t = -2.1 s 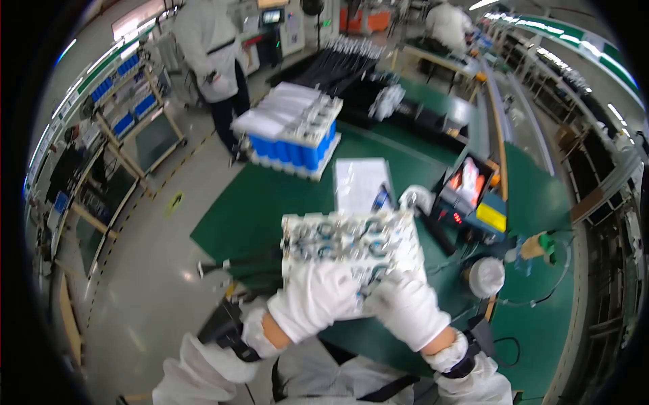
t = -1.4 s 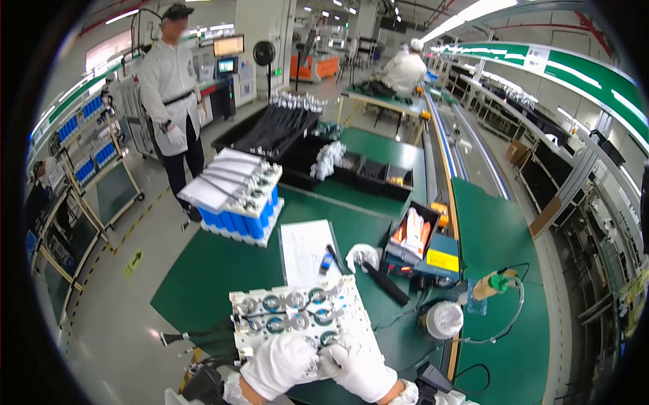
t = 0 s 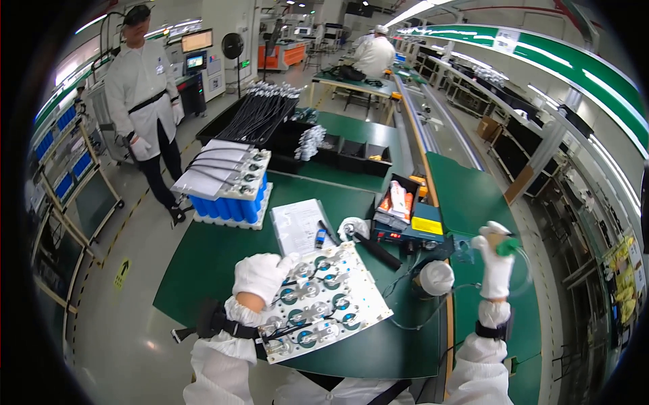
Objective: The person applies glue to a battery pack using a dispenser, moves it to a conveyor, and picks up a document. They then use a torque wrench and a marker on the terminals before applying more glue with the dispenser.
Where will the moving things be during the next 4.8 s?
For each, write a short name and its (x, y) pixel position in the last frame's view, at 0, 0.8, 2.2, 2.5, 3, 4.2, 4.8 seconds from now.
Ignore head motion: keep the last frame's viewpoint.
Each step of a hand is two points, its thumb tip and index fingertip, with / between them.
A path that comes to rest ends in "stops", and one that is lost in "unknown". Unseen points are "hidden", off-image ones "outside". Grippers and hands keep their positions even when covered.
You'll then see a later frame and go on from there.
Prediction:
glue dispenser syringe with green cap: (497, 244) (370, 302) (408, 278) (406, 278) (402, 277) (390, 348) (394, 347)
right hand: (480, 239)/(490, 225) (343, 305)/(346, 290) (388, 276)/(398, 263) (388, 275)/(394, 265) (383, 275)/(392, 263) (352, 350)/(372, 333) (366, 334)/(383, 329)

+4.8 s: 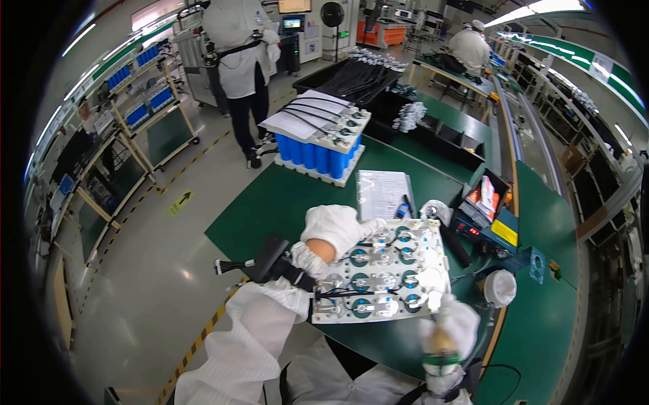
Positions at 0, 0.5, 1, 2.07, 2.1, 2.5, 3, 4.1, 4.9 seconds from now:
battery pack with blue cells and white frame: (380, 271) (377, 271) (378, 273) (385, 263) (386, 263) (378, 271) (396, 306) (402, 307) (384, 310)
glue dispenser syringe with green cap: (441, 342) (475, 308) (477, 312) (479, 306) (484, 306) (503, 290) (505, 272) (504, 292) (472, 290)
left hand: (380, 224)/(344, 231) (376, 223)/(341, 229) (375, 222)/(339, 229) (407, 320)/(413, 298) (407, 319)/(412, 298) (378, 223)/(358, 228) (386, 279)/(368, 278) (392, 307)/(375, 297) (389, 316)/(382, 306)
right hand: (420, 320)/(441, 318) (482, 298)/(481, 291) (476, 302)/(478, 294) (476, 297)/(478, 286) (478, 296)/(480, 284) (517, 279)/(511, 266) (522, 257)/(500, 253) (482, 296)/(492, 273) (434, 299)/(449, 299)

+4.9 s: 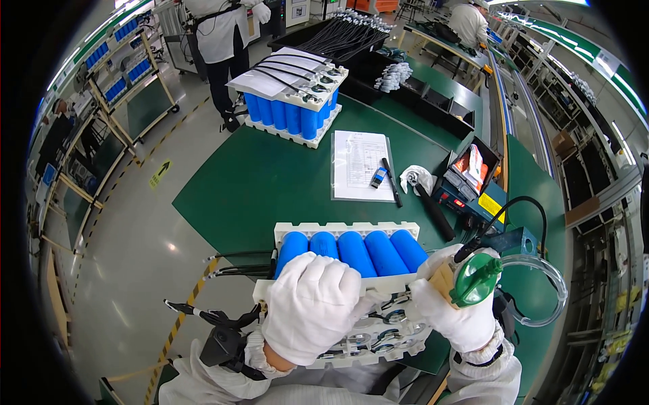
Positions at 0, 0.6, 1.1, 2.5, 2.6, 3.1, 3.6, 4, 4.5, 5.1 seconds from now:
battery pack with blue cells and white frame: (350, 292) (350, 292) (356, 289) (359, 288) (359, 289) (356, 290) (354, 291) (362, 290) (356, 255) (340, 239)
glue dispenser syringe with green cap: (454, 278) (451, 277) (493, 326) (463, 329) (456, 330) (433, 320) (434, 316) (526, 305) (551, 237) (538, 241)
left hand: (356, 297)/(346, 288) (364, 299)/(347, 290) (374, 289)/(344, 285) (363, 272)/(344, 269) (364, 272)/(345, 269) (372, 271)/(346, 266) (371, 272)/(345, 267) (362, 264)/(343, 258) (348, 201)/(327, 203) (244, 287)/(267, 308)
right hand: (406, 287)/(426, 287) (402, 289)/(425, 283) (484, 327)/(495, 303) (445, 327)/(457, 308) (420, 333)/(439, 311) (394, 333)/(401, 320) (401, 328)/(399, 313) (500, 295)/(512, 280) (534, 221)/(538, 225) (412, 305)/(421, 280)

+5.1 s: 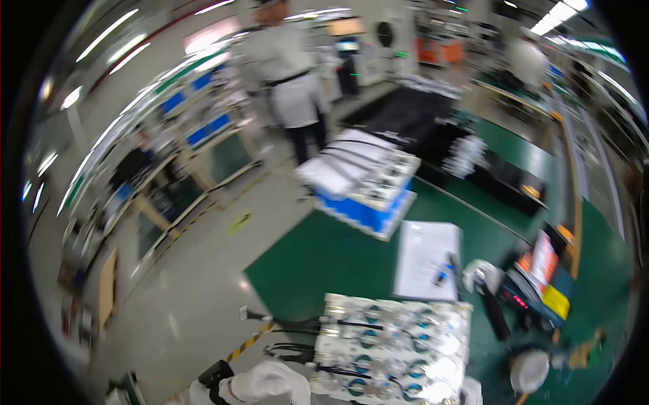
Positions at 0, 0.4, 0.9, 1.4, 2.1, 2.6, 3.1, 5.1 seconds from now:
battery pack with blue cells and white frame: (390, 351) (390, 351) (388, 326) (383, 351) (367, 383) (369, 330) (385, 329) hidden
paper document in clear sleeve: (428, 260) (428, 260) (428, 260) (428, 260) (428, 260) (428, 260) (428, 260) (429, 218)
left hand: (281, 380)/(300, 394) (318, 359)/(316, 334) (312, 376)/(316, 358) (333, 370)/(346, 360) (315, 363)/(324, 355) (318, 367)/(317, 345) (310, 315)/(308, 305) (401, 238)/(396, 236)
right hand: (444, 403)/(460, 381) (441, 390)/(450, 373) (446, 384)/(454, 373) (450, 385)/(462, 366) (434, 374)/(456, 361) (422, 323)/(444, 328) (415, 350)/(425, 348) unknown

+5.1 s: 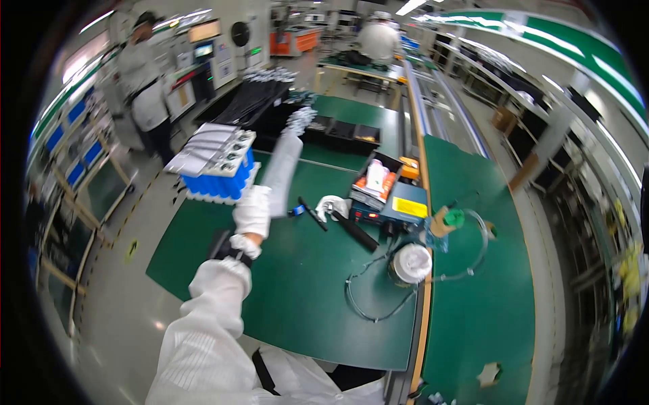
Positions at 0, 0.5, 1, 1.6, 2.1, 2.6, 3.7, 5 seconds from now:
left hand: (264, 192)/(261, 193) outside outside/(304, 395) outside/(302, 397) outside/(302, 400) outside/(299, 400) (295, 370)/(298, 352) (288, 290)/(288, 277)

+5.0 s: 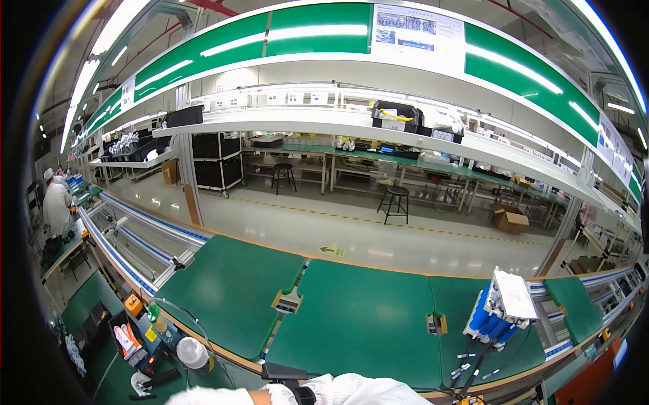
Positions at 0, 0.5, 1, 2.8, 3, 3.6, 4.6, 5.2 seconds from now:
right hand: outside (211, 311)/(209, 254) outside outside outside outside unknown

